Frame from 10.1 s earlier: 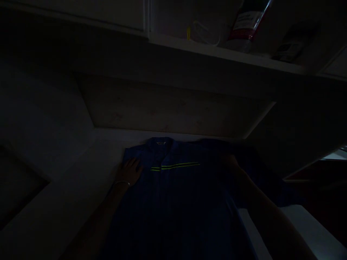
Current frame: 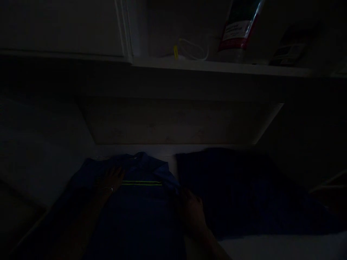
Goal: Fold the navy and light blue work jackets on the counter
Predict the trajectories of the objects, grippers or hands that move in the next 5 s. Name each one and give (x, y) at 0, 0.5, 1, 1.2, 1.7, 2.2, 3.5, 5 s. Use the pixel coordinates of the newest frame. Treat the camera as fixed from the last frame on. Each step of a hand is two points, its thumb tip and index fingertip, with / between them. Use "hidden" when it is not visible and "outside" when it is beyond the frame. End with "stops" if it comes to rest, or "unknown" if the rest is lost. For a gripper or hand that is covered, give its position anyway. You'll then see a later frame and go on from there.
light blue jacket with thin stripes: (130, 209) (125, 202) (127, 215) stops
navy jacket with wide reflective stripe: (247, 194) (247, 194) (247, 194) (247, 194) (246, 196) (247, 198) outside outside
right hand: (179, 197)/(178, 194) (162, 194)/(163, 185) (208, 179)/(205, 178) (245, 189)/(244, 184) (268, 193)/(263, 194) (268, 192)/(263, 193) outside (300, 218)/(295, 202)

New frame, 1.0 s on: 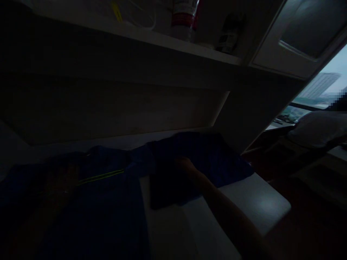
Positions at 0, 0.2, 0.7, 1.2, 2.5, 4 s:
navy jacket with wide reflective stripe: (198, 165) (198, 165) (202, 168) (202, 169) (232, 215) (230, 227)
right hand: (176, 161)/(174, 161) (204, 162)/(203, 159) (218, 162)/(216, 164) (218, 162)/(216, 163) (289, 191)/(283, 189) (235, 174)/(233, 164)

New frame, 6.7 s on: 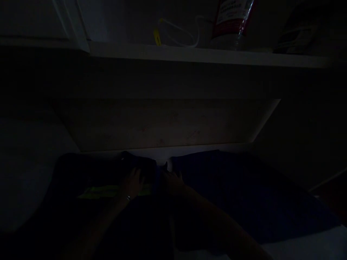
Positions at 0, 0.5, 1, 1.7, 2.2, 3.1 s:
navy jacket with wide reflective stripe: (108, 213) (118, 206) (115, 209) stops
navy jacket with wide reflective stripe: (247, 195) (247, 195) (247, 195) (270, 215) (286, 228) outside
left hand: (142, 177)/(139, 171) (115, 167)/(118, 159) (194, 211)/(195, 211) (184, 192)/(180, 186) (184, 194)/(181, 188) (190, 182)/(189, 166)
right hand: (159, 190)/(159, 176) (184, 162)/(186, 159) (242, 174)/(244, 172) (270, 183)/(264, 182) (270, 188)/(264, 187) (305, 253)/outside

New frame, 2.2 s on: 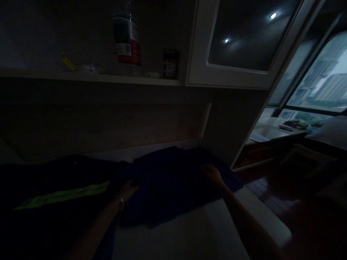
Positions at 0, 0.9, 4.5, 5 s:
navy jacket with wide reflective stripe: (173, 184) (175, 188) hidden (20, 254)
left hand: (138, 185)/(137, 181) (144, 174)/(145, 161) unknown
right hand: (202, 168)/(201, 169) (205, 204)/(206, 211) unknown

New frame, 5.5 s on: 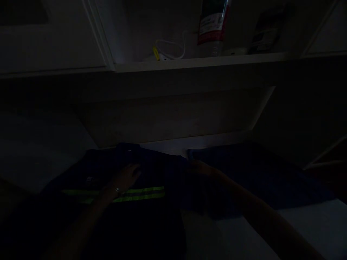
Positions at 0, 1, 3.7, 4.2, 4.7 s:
navy jacket with wide reflective stripe: (117, 213) (135, 188) stops
navy jacket with narrow reflective stripe: (258, 177) (240, 181) outside (323, 254) outside
left hand: (139, 171)/(139, 167) (166, 170)/(165, 172) (214, 194)/(215, 186) (226, 198)/(222, 197) (229, 201)/(227, 197)
right hand: (187, 172)/(188, 173) (263, 161)/(264, 159) unknown

